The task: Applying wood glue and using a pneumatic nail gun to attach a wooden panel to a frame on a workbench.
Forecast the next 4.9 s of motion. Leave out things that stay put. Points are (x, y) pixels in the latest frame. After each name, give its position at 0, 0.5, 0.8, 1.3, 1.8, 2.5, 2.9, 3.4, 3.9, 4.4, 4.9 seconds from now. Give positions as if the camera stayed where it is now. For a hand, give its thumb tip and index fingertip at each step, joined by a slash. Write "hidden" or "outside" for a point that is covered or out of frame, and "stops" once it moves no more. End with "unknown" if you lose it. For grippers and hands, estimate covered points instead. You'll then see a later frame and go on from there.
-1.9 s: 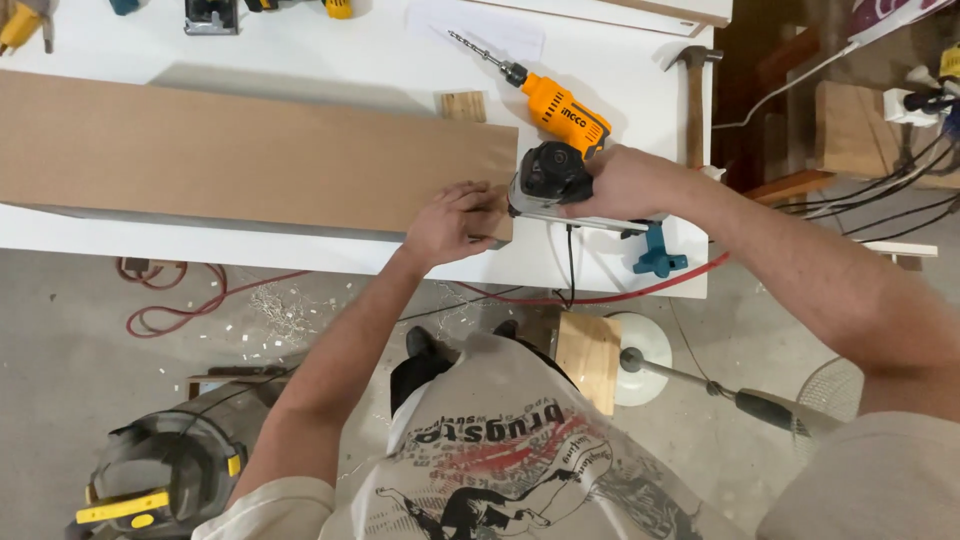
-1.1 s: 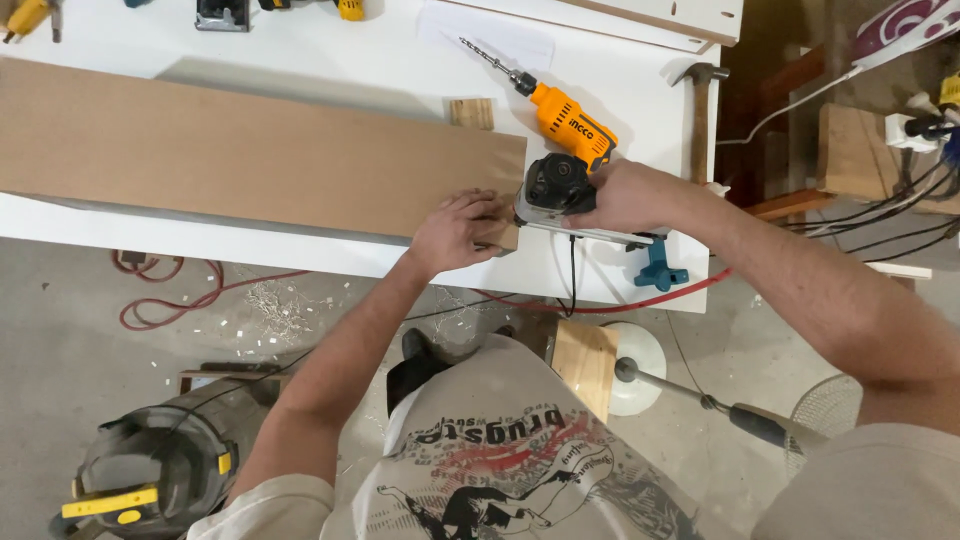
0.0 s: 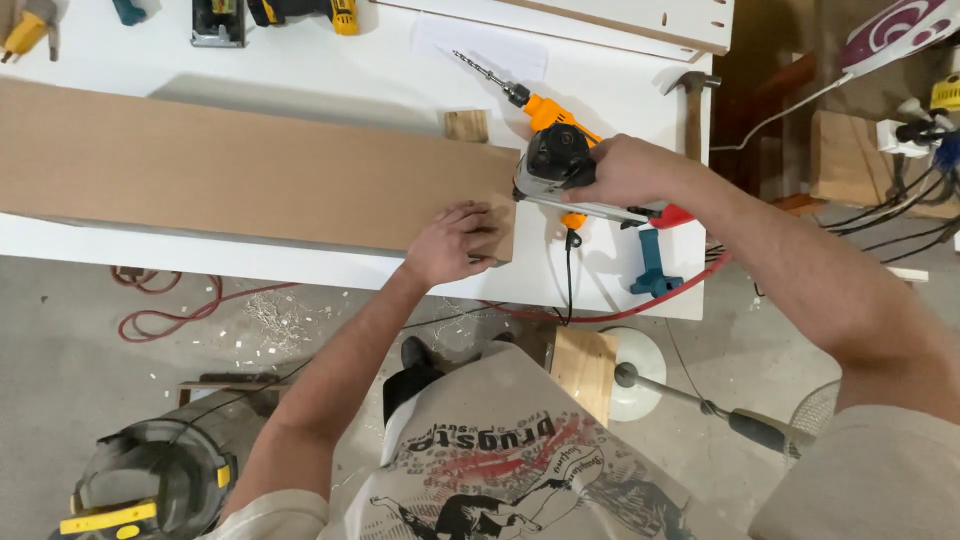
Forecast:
grey and black pneumatic nail gun: (562, 171) (558, 180) (555, 181) (559, 174) (563, 149) (558, 145) (580, 136) (653, 252) (610, 290) (496, 316) (482, 220)
left hand: (496, 261)/(499, 237) (497, 260)/(499, 235) (496, 260)/(500, 235) (495, 261)/(499, 235) (498, 260)/(500, 235) (496, 259)/(499, 235) (497, 261)/(498, 236) (491, 263)/(494, 237) (373, 249)/(371, 221) (304, 240)/(305, 214) (368, 221)/(375, 193)
right hand: (556, 204)/(590, 177) (554, 208)/(586, 180) (555, 206)/(580, 190) (556, 200)/(591, 191) (559, 177)/(590, 163) (556, 172)/(586, 157) (574, 166)/(610, 167) (632, 269)/(632, 309) (591, 303)/(592, 336) (478, 327)/(471, 363) (460, 233)/(460, 282)

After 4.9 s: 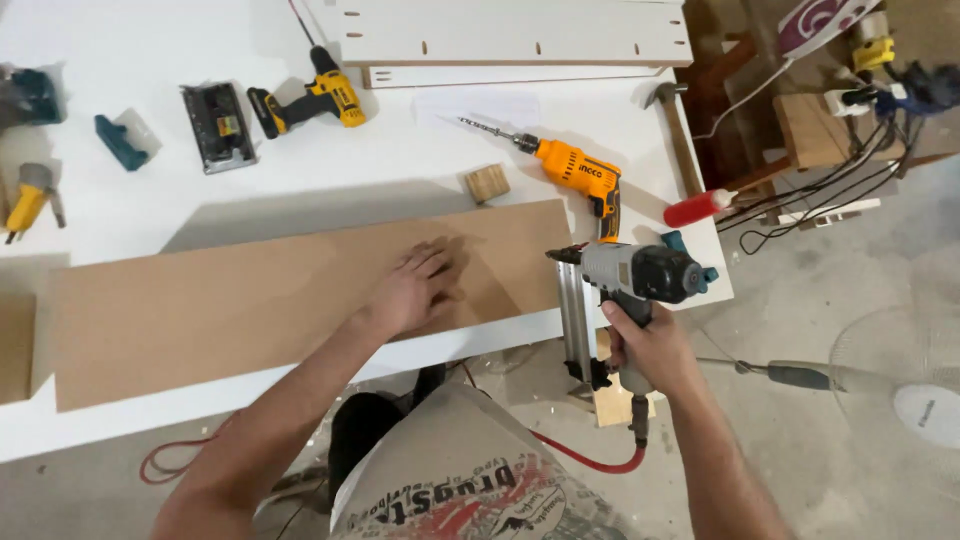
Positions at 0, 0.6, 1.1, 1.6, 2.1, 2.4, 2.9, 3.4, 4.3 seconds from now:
grey and black pneumatic nail gun: (615, 293) (560, 206) (553, 199) (547, 202) (512, 203) (487, 205) (490, 207) (487, 199) (428, 212)
left hand: (456, 306)/(454, 277) (493, 291)/(497, 263) (491, 291)/(498, 263) (490, 290)/(498, 263) (480, 284)/(489, 261) (462, 288)/(473, 260) (464, 291)/(471, 264) (460, 288)/(470, 258) (420, 291)/(430, 263)
right hand: (598, 308)/(610, 352) (549, 219)/(567, 248) (543, 211)/(555, 236) (535, 211)/(549, 243) (498, 214)/(509, 243) (473, 216)/(485, 238) (475, 219)/(489, 239) (471, 216)/(485, 238) (410, 222)/(427, 242)

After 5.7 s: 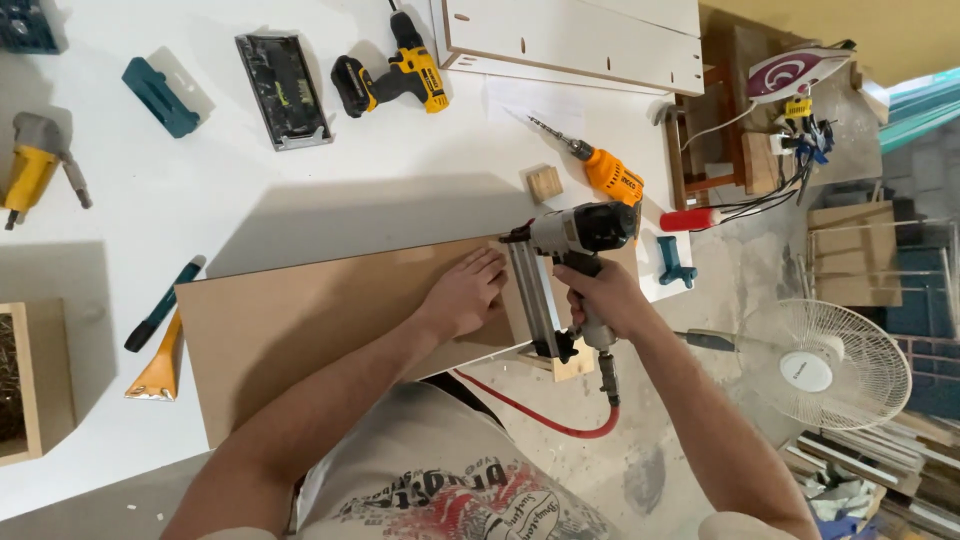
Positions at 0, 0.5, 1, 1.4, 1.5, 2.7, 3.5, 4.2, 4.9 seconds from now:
grey and black pneumatic nail gun: (570, 261) (581, 267) (528, 274) (520, 270) (518, 269) (460, 291) (457, 283) (384, 306) (375, 300)
left hand: (503, 305)/(505, 276) (500, 308)/(502, 278) (458, 313)/(462, 281) (459, 313)/(463, 281) (460, 314)/(463, 281) (401, 327)/(406, 290) (403, 327)/(407, 291) (359, 343)/(359, 302) (360, 342)/(360, 300)
right hand: (556, 272)/(574, 288) (564, 275)/(579, 295) (514, 285)/(528, 299) (506, 282)/(524, 296) (505, 282)/(524, 296) (440, 303)/(462, 320) (432, 295)/(452, 311) (359, 322)/(388, 341) (352, 320)/(380, 337)

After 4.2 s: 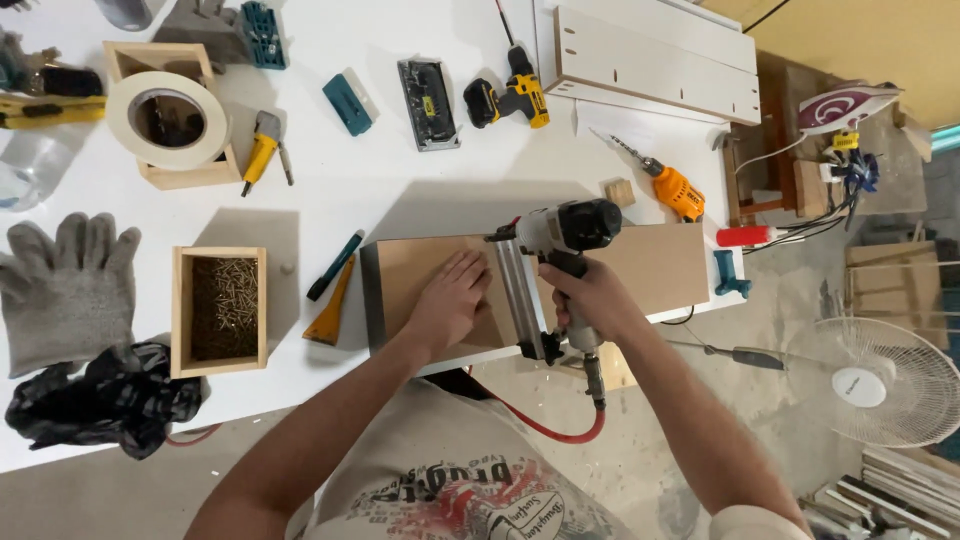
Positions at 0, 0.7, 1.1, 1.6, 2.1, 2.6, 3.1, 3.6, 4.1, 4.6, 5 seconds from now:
grey and black pneumatic nail gun: (557, 260) (548, 256) (546, 253) (534, 264) (499, 262) (496, 259) (508, 260) (674, 380) (789, 372) (787, 329) (784, 328)
left hand: (490, 309)/(490, 275) (490, 308)/(490, 274) (489, 304)/(491, 274) (475, 310)/(475, 276) (467, 316)/(462, 276) (462, 311)/(465, 275) (462, 312)/(463, 277) (478, 318)/(473, 290) (634, 328)/(639, 311) (646, 315)/(650, 310) (645, 314)/(649, 310)
right hand: (539, 270)/(555, 289) (531, 269)/(547, 286) (527, 266)/(544, 282) (515, 276)/(537, 293) (483, 277)/(504, 293) (480, 275)/(496, 286) (496, 278)/(513, 291) (651, 382)/(662, 421) (768, 371)/(779, 398) (775, 336)/(788, 355) (771, 335)/(783, 352)

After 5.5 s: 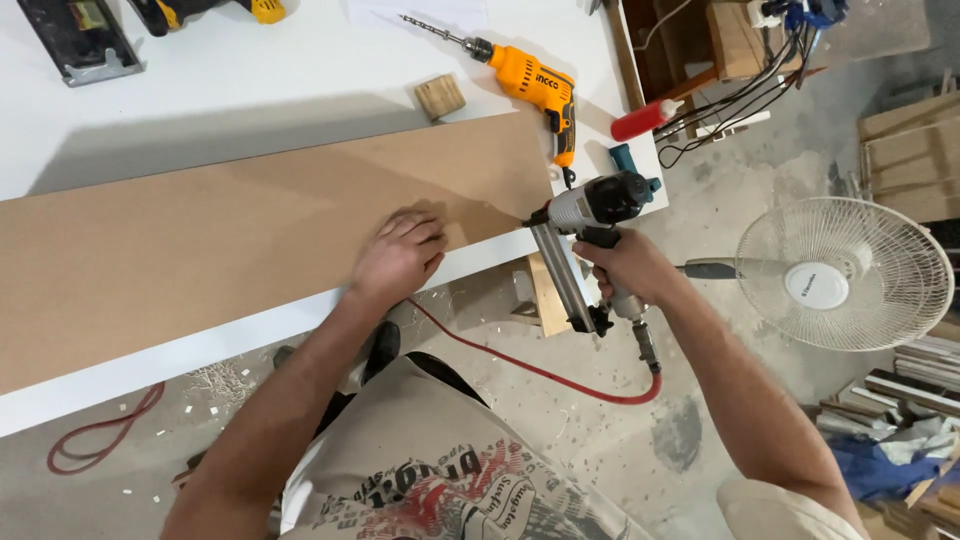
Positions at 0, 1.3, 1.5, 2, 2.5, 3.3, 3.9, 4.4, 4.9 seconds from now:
grey and black pneumatic nail gun: (590, 233) (541, 250) (542, 250) (501, 272) (489, 271) (450, 290) (424, 294) (422, 294) (354, 325)
left hand: (442, 248)/(444, 242) (409, 259)/(411, 255) (409, 260)/(412, 254) (377, 270)/(379, 262) (373, 275)/(374, 266) (344, 285)/(342, 271) (331, 284)/(329, 276) (331, 285)/(329, 277) (280, 302)/(281, 288)
right hand: (572, 248)/(593, 263) (525, 267)/(545, 282) (523, 267)/(545, 281) (485, 287)/(510, 304) (471, 288)/(497, 303) (431, 309)/(460, 319) (402, 313)/(433, 322) (405, 314)/(430, 325) (332, 348)/(369, 362)

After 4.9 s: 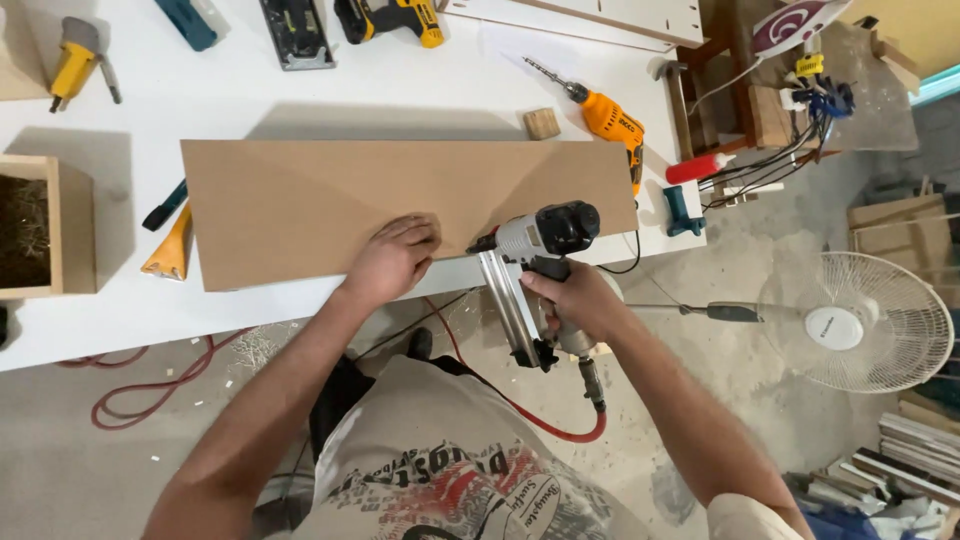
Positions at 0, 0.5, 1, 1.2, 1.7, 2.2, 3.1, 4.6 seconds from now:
grey and black pneumatic nail gun: (538, 264) (519, 264) (528, 266) (494, 267) (462, 272) (454, 271) (444, 291) (319, 285)
left hand: (436, 257)/(440, 245) (432, 257)/(436, 246) (424, 258)/(428, 245) (391, 261)/(393, 245) (383, 260)/(383, 246) (383, 261)/(385, 246) (296, 274)/(299, 260) (284, 285)/(285, 277)
right hand: (521, 279)/(541, 296) (500, 280)/(521, 296) (509, 279)/(530, 294) (481, 285)/(505, 301) (448, 290)/(471, 308) (441, 290)/(465, 310) (433, 310)/(467, 337) (295, 302)/(319, 339)

